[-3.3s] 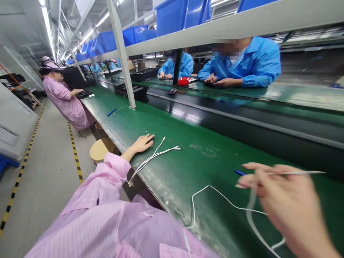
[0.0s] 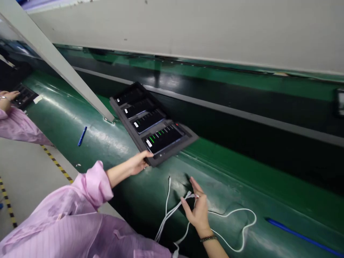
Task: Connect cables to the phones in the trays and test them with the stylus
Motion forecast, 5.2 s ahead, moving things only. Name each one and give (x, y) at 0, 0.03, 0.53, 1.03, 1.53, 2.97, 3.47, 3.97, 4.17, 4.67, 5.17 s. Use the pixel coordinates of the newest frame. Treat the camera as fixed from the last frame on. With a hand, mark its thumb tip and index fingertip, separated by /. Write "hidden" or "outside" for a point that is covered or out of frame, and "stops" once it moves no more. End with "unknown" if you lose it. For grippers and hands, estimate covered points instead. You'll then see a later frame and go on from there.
black foam phone tray: (149, 122) (151, 126) (156, 135) (192, 204) (185, 190) (177, 178) (168, 170) (161, 186) stops
black smartphone: (163, 138) (165, 143) (160, 152) (182, 172) (182, 167) (185, 173) (201, 169) (210, 211) stops
black smartphone: (148, 121) (149, 125) (153, 134) (180, 182) (176, 175) (172, 169) (174, 168) (170, 183) stops
black smartphone: (138, 108) (139, 111) (145, 119) (169, 174) (163, 167) (161, 162) (148, 158) (144, 194) stops
white multi-head charging cable: (166, 217) (166, 217) (166, 217) (158, 229) (150, 242) hidden (104, 180) outside outside (127, 227) (134, 196)
thin white audio cable: (228, 213) (228, 212) (222, 209) (191, 219) (182, 210) (194, 217) (195, 211) (207, 217) (215, 235) (220, 249) (206, 230)
left hand: (151, 156)/(151, 154) (151, 161)/(152, 157) (134, 140)/(139, 143) unknown
right hand: (182, 196)/(187, 193) (184, 196)/(190, 194) (201, 198)/(204, 199) (203, 204)/(208, 194) (192, 192)/(202, 188) (197, 203)/(203, 196) (223, 186)/(214, 181) (251, 194)/(254, 204) (290, 255)/(270, 252) outside/(263, 252) (182, 197)/(171, 179)

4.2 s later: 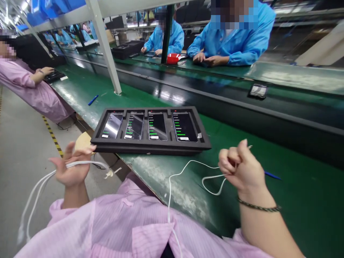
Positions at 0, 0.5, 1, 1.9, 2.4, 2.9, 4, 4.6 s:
white multi-head charging cable: (59, 169) (114, 143) (125, 135) (126, 136) (84, 145) (82, 156) (116, 138) (214, 171)
thin white audio cable: (188, 163) (187, 163) (182, 171) (182, 172) (185, 171) (187, 170) (186, 164) (187, 173)
left hand: (58, 156)/(80, 140) (122, 142)/(126, 123) (130, 133)/(133, 118) (130, 137)/(133, 126) (105, 132)/(99, 114) (97, 136)/(103, 124) (128, 140)/(136, 142) (217, 191)/(207, 186)
right hand: (235, 138)/(228, 158) (259, 135)/(217, 139) (165, 135)/(159, 125) (171, 137)/(165, 128) (192, 130)/(184, 121) (190, 138)/(179, 131) (225, 167)/(224, 156) (207, 154)/(207, 180)

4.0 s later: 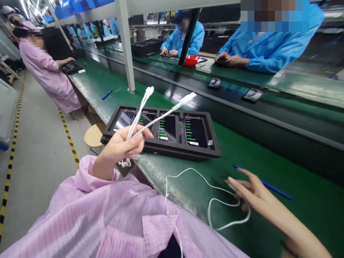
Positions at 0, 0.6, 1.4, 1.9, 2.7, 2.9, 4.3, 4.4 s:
white multi-head charging cable: (133, 133) (223, 181) (109, 138) (106, 135) (177, 152) (178, 152) (196, 173) (195, 172)
thin white audio cable: (191, 169) (193, 179) stops
left hand: (146, 136)/(151, 139) (225, 198)/(216, 192) (110, 137)/(114, 142) (109, 132)/(113, 133) (190, 151)/(184, 159) (190, 151)/(186, 158) (209, 163)/(198, 167) (207, 161)/(198, 166)
right hand: (235, 178)/(235, 167) (222, 160)/(216, 186) (151, 129)/(152, 122) (183, 126)/(181, 121) (204, 120)/(205, 124) (205, 117)/(202, 125) (201, 117)/(198, 116) (201, 117)/(198, 116)

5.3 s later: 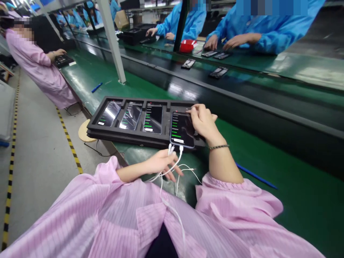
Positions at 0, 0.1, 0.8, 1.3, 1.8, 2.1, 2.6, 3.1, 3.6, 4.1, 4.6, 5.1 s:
black smartphone: (153, 119) (153, 119) (153, 120) (152, 116) (151, 127) (153, 128) (153, 128) (152, 128) stops
white multi-head charging cable: (168, 168) (159, 169) (142, 173) (140, 174) (141, 174) (143, 174) (149, 173) (149, 172) (134, 178) (123, 177) (126, 177) (129, 177)
left hand: (179, 149)/(174, 158) (162, 147)/(159, 155) (140, 143)/(143, 151) (132, 137)/(137, 140) (140, 145)/(141, 150) (146, 148)/(144, 155) (151, 145)/(148, 153) (150, 144)/(151, 147) (109, 143)/(117, 151) (96, 145)/(107, 149) (108, 143)/(116, 150) (113, 140)/(120, 148)
right hand: (193, 108)/(190, 110) (192, 105)/(189, 106) (148, 103)/(157, 110) (152, 91)/(155, 100) (148, 107)/(156, 114) (151, 119)/(152, 116) (151, 118)/(154, 116) (151, 118)/(153, 115) (140, 116)/(144, 108) (128, 118)/(127, 115) (121, 128)/(126, 124) (114, 123)/(124, 124)

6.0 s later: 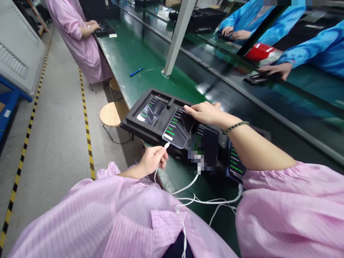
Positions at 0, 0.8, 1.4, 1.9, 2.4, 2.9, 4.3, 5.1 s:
white multi-head charging cable: (164, 188) (165, 187) (163, 187) (162, 188) (171, 193) stops
long blue stylus: hidden hidden hidden hidden outside outside (299, 227) (271, 252)
left hand: (169, 148)/(165, 159) (177, 145)/(175, 150) (176, 148)/(171, 151) (168, 140)/(171, 146) (157, 131)/(157, 127) (167, 126)/(169, 122) (187, 188)/(197, 166) (189, 236)/(205, 250)
right hand: (180, 107)/(189, 119) (177, 108)/(184, 118) (178, 108)/(188, 120) (179, 107)/(189, 120) (211, 151)/(206, 144) (288, 172)/(258, 157) (297, 225)/(283, 217) (238, 247)/(243, 240)

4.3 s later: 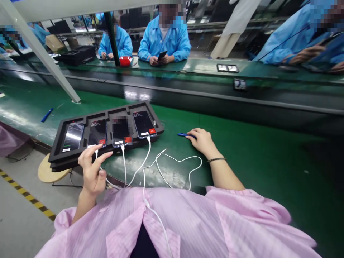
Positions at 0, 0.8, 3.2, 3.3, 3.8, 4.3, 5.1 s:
long blue stylus: (187, 135) (180, 159) hidden (226, 128) (150, 142) stops
left hand: (103, 171)/(112, 152) (146, 197)/(159, 194) (100, 182)/(108, 173) (93, 174)/(98, 167) (95, 154)/(98, 155) (99, 149)/(100, 156) (100, 152)/(101, 156)
right hand: (187, 135)/(185, 137) (174, 172)/(177, 166) unknown

